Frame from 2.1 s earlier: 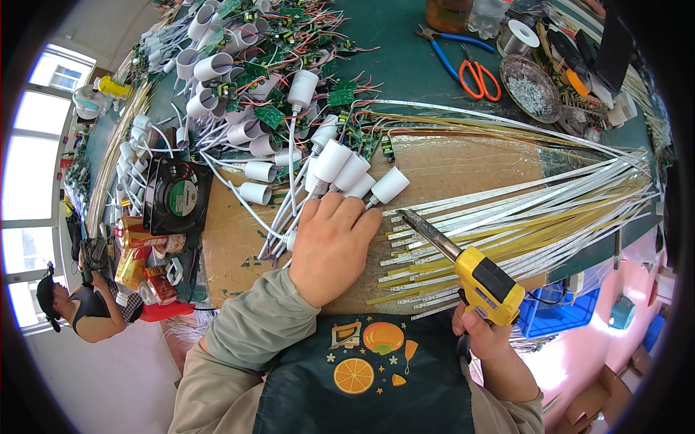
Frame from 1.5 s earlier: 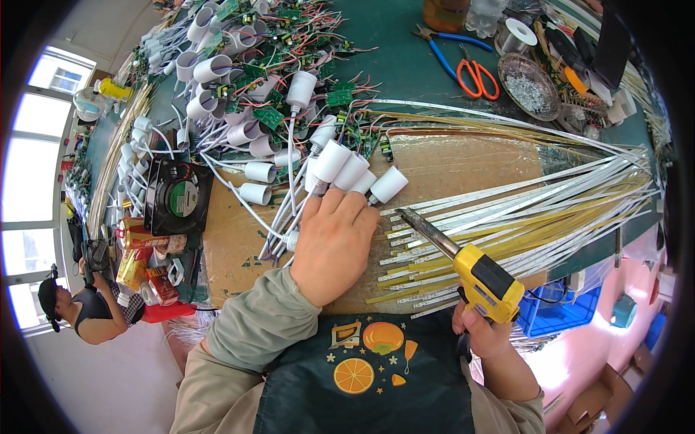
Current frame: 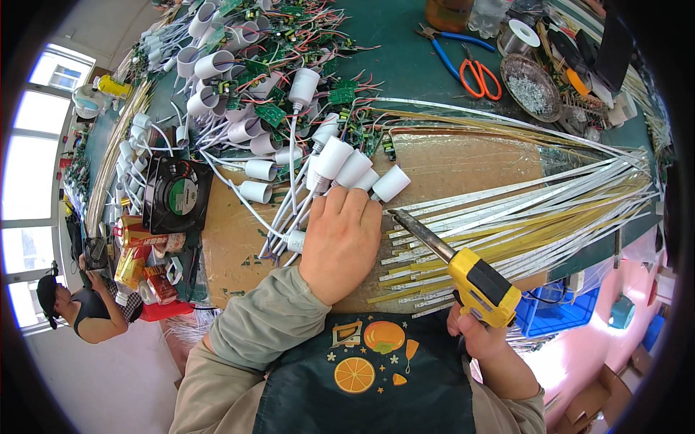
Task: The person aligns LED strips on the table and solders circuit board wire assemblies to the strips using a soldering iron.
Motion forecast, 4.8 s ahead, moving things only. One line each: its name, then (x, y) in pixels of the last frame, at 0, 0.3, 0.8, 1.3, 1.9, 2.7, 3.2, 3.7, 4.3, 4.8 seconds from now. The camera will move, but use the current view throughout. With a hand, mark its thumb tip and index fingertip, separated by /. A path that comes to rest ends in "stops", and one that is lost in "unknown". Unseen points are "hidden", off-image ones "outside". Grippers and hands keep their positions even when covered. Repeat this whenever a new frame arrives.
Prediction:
yellow soldering gun: (481, 283) (500, 284) (538, 271) (537, 269) (540, 271) (546, 275) stops
white lamp socket wire assembly: hidden (297, 241) (295, 241) (293, 241) hidden hidden (319, 156) (311, 149) stops
white lamp socket wire assembly: (255, 192) (255, 192) (255, 192) (255, 192) (255, 192) (255, 192) (255, 192) hidden hidden (284, 266)
long white LED strip: (510, 187) (510, 187) (510, 187) (510, 187) (515, 183) (545, 128) (529, 121) stops
right hand: (454, 321)/(456, 284) (469, 322)/(469, 280) (513, 302)/(510, 262) (513, 301)/(508, 260) (517, 304)/(510, 260) (520, 304)/(516, 260) stops

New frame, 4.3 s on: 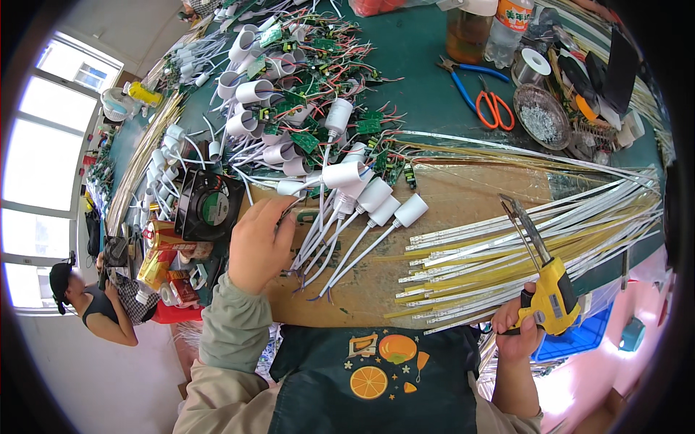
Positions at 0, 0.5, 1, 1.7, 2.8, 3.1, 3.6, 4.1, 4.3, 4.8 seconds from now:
yellow soldering gun: (552, 290) (551, 290) (548, 292) (532, 300) (489, 304) (491, 304) (490, 306) (490, 306) (490, 306) (497, 307)
white lamp socket wire assembly: hidden (310, 280) (323, 270) stops
left hand: (291, 220)/(290, 205) (397, 268)/(395, 262) (399, 242)/(397, 236) (395, 252)/(400, 240) stops
right hand: (529, 317)/(525, 280) (527, 318)/(523, 280) (523, 322)/(520, 281) (504, 334)/(502, 290) (466, 338)/(470, 310) (467, 339)/(470, 314) (467, 338)/(470, 315) (467, 339)/(469, 313) (466, 339)/(468, 317) (471, 340)/(473, 313)

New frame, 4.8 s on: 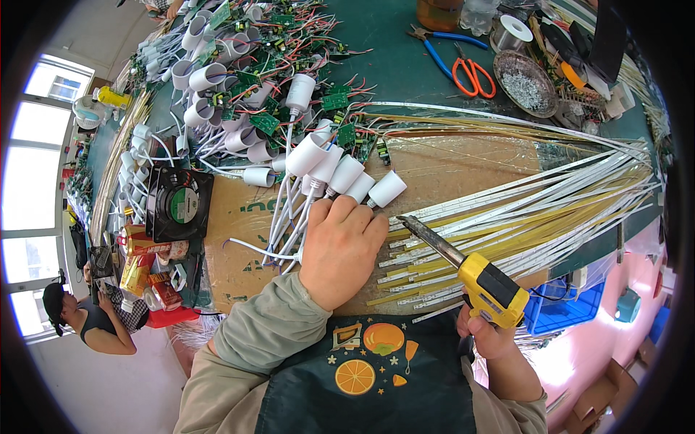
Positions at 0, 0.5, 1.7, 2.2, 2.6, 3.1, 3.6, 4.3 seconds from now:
yellow soldering gun: (490, 288) (496, 286) (495, 285) (495, 287) (484, 289) (496, 289) (555, 265) (558, 268)
right hand: (464, 324)/(465, 294) (469, 324)/(472, 288) (470, 323)/(473, 284) (468, 322)/(472, 287) (460, 326)/(462, 293) (469, 324)/(468, 286) (530, 296)/(524, 255) (534, 296)/(529, 255)

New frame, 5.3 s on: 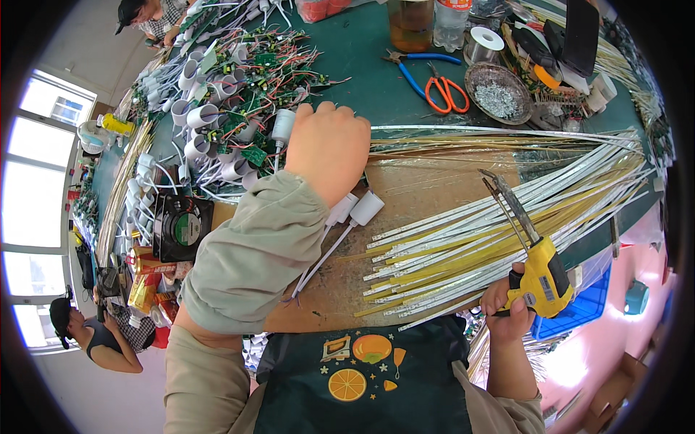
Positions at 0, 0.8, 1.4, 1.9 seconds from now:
white lamp socket wire assembly: hidden hidden (251, 204) (279, 269)
long white LED strip: (505, 131) (488, 130) stops
left hand: (346, 144)/(348, 140) (274, 216)/(272, 197) (248, 217)/(251, 199) (351, 267)/(356, 260)

